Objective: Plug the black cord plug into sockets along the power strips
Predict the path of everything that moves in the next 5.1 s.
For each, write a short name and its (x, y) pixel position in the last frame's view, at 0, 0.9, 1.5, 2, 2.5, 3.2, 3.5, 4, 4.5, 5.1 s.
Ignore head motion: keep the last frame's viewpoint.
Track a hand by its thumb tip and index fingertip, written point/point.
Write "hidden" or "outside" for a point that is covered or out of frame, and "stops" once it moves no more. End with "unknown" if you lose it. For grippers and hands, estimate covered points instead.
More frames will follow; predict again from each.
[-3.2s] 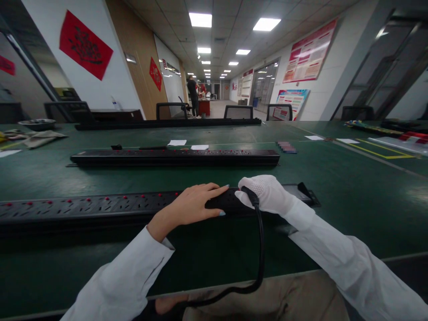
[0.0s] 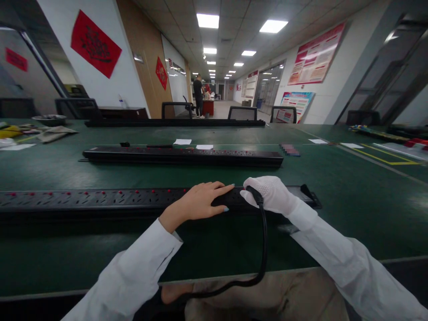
black plug with cord: (256, 195) (256, 195) (256, 195) (256, 196) (256, 197) (269, 189) (272, 185) (255, 192) (251, 197) (252, 198)
right hand: (246, 192)/(247, 188) (246, 192)/(248, 189) (246, 192)/(248, 189) (246, 192)/(248, 189) (246, 192)/(248, 190) (257, 187)/(260, 191) (259, 179)/(257, 183) (244, 188)/(246, 186) (240, 191)/(243, 189) (242, 192)/(245, 191)

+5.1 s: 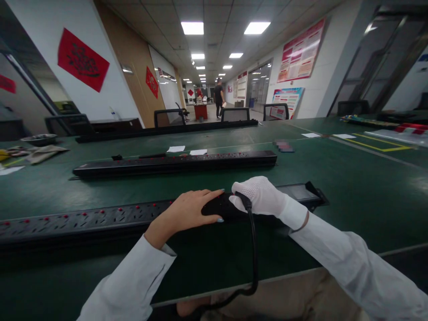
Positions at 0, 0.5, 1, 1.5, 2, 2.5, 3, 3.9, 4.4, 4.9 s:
black plug with cord: (245, 202) (260, 193) stops
left hand: (222, 218)/(225, 191) (234, 217)/(235, 189) stops
right hand: (234, 197)/(238, 194) (250, 192)/(255, 193) stops

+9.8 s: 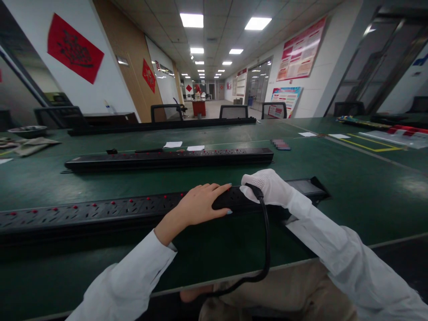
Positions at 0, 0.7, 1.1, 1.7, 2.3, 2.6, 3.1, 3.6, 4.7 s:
left hand: (230, 210)/(232, 184) (230, 210)/(231, 184) (230, 210)/(231, 184) (230, 210)/(231, 184) (230, 210)/(231, 184) (230, 210)/(231, 184) (230, 211)/(231, 184) (230, 211)/(231, 184) (219, 212)/(213, 185)

